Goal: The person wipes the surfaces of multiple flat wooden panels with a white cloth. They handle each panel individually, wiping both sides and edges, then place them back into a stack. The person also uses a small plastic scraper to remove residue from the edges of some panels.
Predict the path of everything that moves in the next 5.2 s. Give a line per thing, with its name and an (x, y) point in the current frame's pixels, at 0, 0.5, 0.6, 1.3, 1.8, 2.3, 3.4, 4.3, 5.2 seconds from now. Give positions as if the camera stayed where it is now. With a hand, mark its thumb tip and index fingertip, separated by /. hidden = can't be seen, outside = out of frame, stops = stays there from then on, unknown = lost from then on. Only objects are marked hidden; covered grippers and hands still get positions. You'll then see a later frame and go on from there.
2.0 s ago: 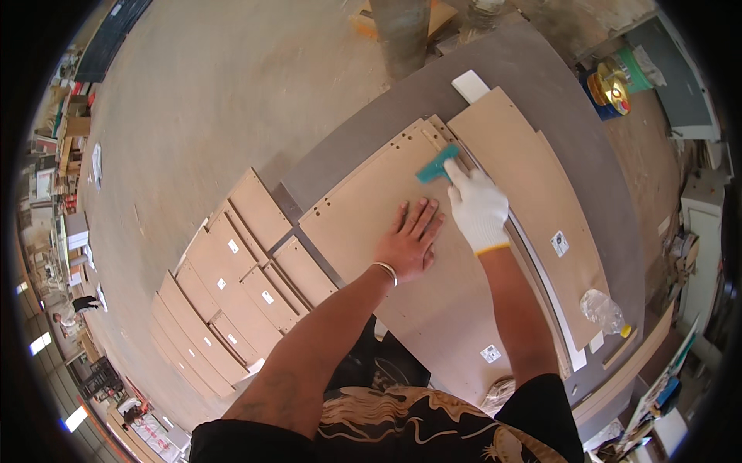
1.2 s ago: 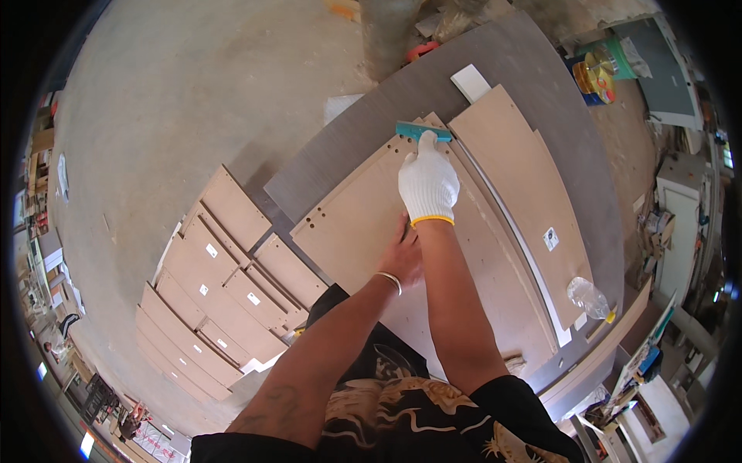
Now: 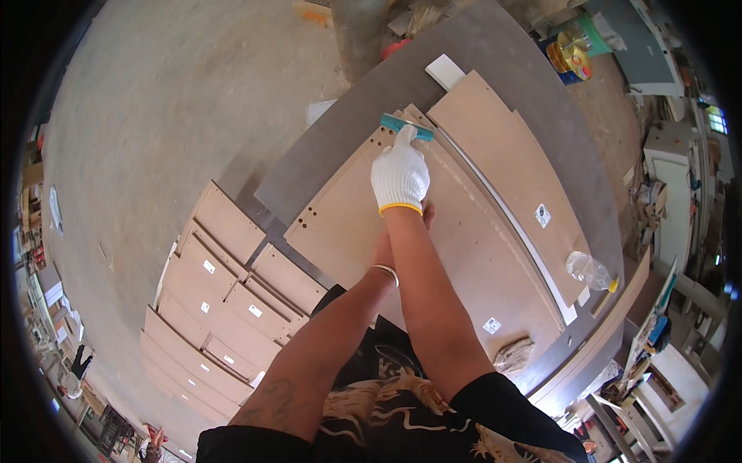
teal plastic scraper: (407, 130) (408, 123) (410, 123) (528, 333) (529, 361) (540, 361) stops
white cloth: (514, 353) (514, 353) (514, 353) (514, 353) (514, 353) (511, 351) (469, 393) (438, 439) (415, 424)
grooved wooden panel with label: (423, 243) (423, 243) (423, 243) (449, 274) (426, 241) (459, 264) (451, 249) (538, 269) (463, 246)
left hand: (424, 235)/(438, 210) (425, 237)/(434, 210) (426, 236)/(432, 209) (374, 112)/(368, 110) (350, 76)/(350, 70) (394, 317)/(421, 302) (424, 307)/(439, 296) (587, 265)/(589, 242) (531, 232)/(513, 205)
right hand: (384, 159)/(414, 132) (388, 145)/(413, 124) (391, 139)/(415, 121) (515, 346)/(529, 334) (526, 363)/(531, 362) (476, 355)/(504, 345) (473, 400)/(475, 384) (428, 441)/(441, 428) (407, 432)/(413, 419)

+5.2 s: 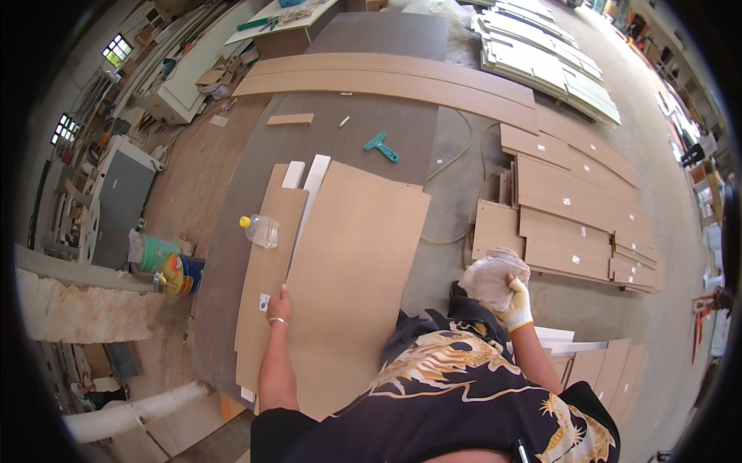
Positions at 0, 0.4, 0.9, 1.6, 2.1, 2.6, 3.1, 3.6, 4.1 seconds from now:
white cloth: (492, 280) (475, 267) (436, 222) (403, 188) (328, 183) (313, 233) (306, 262) (299, 435) (364, 441)
grooved wooden panel with label: (348, 278) (361, 283) (355, 293) (345, 303) stops
left hand: (285, 284)/(283, 299) (301, 295)/(303, 310) (317, 314)/(295, 313) (368, 327)/(341, 324) (377, 322)/(349, 320) (381, 311)/(355, 311) (379, 297)/(356, 296) (368, 293)/(361, 285) (376, 339)/(364, 336)
right hand: (508, 276)/(499, 265) (486, 270)/(477, 256) (434, 244)/(434, 234) (405, 214)/(396, 196) (340, 197)/(325, 192) (321, 246)/(304, 239) (319, 266)/(301, 263) (319, 427)/(312, 440) (375, 427)/(373, 438)

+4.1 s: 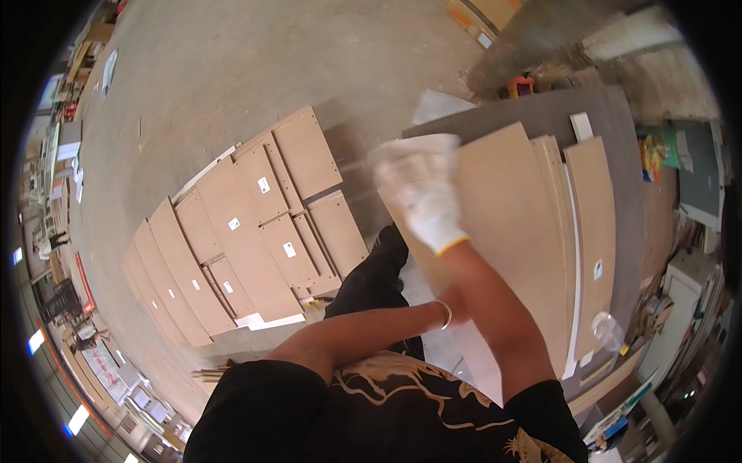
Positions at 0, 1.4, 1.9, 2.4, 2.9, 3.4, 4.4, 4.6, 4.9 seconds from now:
white cloth: (414, 166) (502, 394) (491, 370) (501, 400) (508, 386) (532, 366) (533, 388) (527, 389) (515, 381)
grooved wooden panel with label: (493, 237) (493, 237) (493, 237) (493, 237) (493, 237) (493, 237) (471, 247) (479, 263) (515, 259)
left hand: (483, 310)/(494, 302) (435, 276)/(472, 260) (431, 256)/(464, 253) (460, 275)/(479, 279) (477, 299)/(502, 303) (443, 304)/(467, 299) (423, 290)/(461, 284) (478, 321)/(507, 312) (547, 321)/(559, 308)
right hand: (411, 193)/(400, 172) (490, 387)/(503, 390) (478, 367)/(494, 365) (500, 393)/(511, 393) (494, 382)/(511, 381) (524, 362)/(535, 358) (522, 386)/(528, 383) (519, 383)/(532, 381) (504, 377)/(521, 380)

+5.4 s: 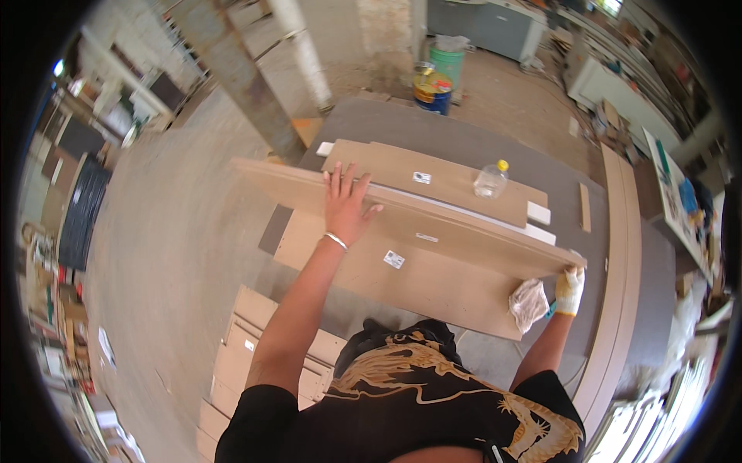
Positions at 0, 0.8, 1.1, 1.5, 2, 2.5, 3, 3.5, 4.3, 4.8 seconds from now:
grooved wooden panel with label: (412, 229) (415, 231) (402, 218) (354, 243) (290, 338) (279, 391) (287, 403) (292, 396) (284, 407) (285, 408)
left hand: (373, 206)/(366, 177) (387, 261)/(393, 260) (390, 255)/(405, 242) (349, 293)/(362, 285) (302, 380)/(316, 378) (274, 421)/(285, 423) (310, 449)/(321, 451) (345, 435)/(355, 436) (341, 450)/(350, 449) (339, 452)/(346, 451)
right hand: (572, 262)/(572, 250) (571, 289)/(571, 273) (546, 309)/(557, 278) (524, 270)/(519, 242) (345, 291)/(332, 272) (339, 387)/(332, 378) (355, 417)/(355, 416) (290, 384)/(280, 367) (285, 396)/(272, 379) (287, 395)/(274, 379)

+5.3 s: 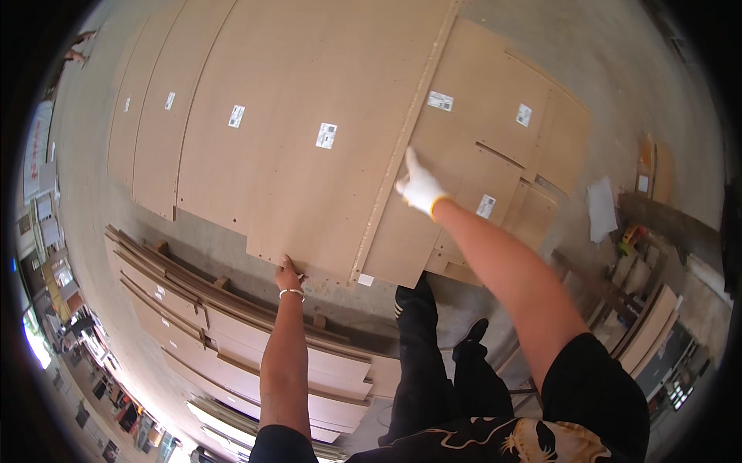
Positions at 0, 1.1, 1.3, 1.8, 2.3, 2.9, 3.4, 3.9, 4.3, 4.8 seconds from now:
white cloth: hidden (525, 453) (525, 453) (530, 446) (524, 454) (550, 441) (546, 436) (554, 442) (612, 384) (675, 296)
left hand: (286, 252)/(290, 260) (512, 309)/(508, 304) (553, 351)/(558, 349) (583, 366)/(597, 364) (581, 373)/(597, 370) (587, 372)/(602, 367) (585, 373)/(600, 369) (574, 379)/(590, 371) (566, 390)/(581, 378) (584, 382)/(585, 374)
right hand: (399, 188)/(414, 152) (503, 438)/(513, 430) (505, 447)/(512, 446) (527, 428)/(530, 435) (522, 436)/(527, 437) (549, 425)/(554, 424) (534, 425)/(537, 421) (551, 428)/(556, 430) (606, 367)/(614, 365) (671, 278)/(672, 278)

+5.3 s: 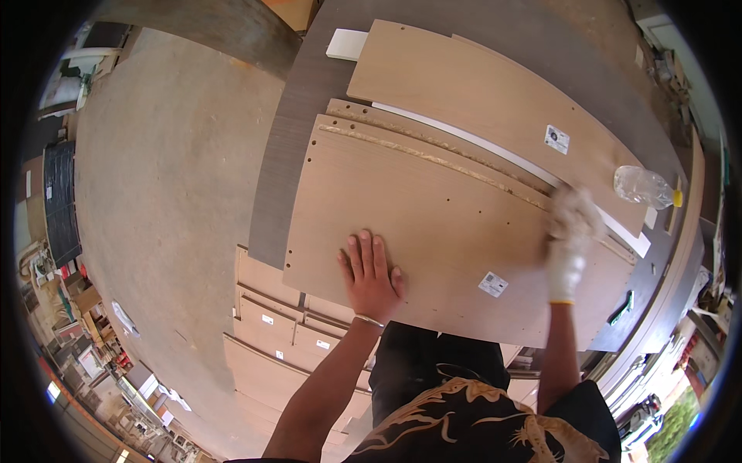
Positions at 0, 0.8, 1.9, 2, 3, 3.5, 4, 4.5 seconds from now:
white cloth: (575, 215) (287, 271) (404, 311) (367, 305) (593, 343) (506, 397) (508, 360) (532, 339)
grooved wooden panel with label: (446, 237) (446, 237) (446, 237) (446, 237) (513, 220) (484, 233) (523, 269) (560, 271)
left hand: (395, 268)/(376, 236) (423, 279)/(421, 244) (375, 318)/(370, 304) (387, 289)/(384, 272) (451, 304)/(481, 270) (441, 292)/(465, 277) (464, 330)/(489, 313) (525, 328)/(532, 312)
right hand: (553, 226)/(561, 206) (299, 259)/(287, 242) (401, 319)/(394, 303) (373, 314)/(367, 300) (580, 341)/(581, 335) (504, 394)/(510, 384) (505, 358)/(509, 351) (527, 332)/(525, 328)

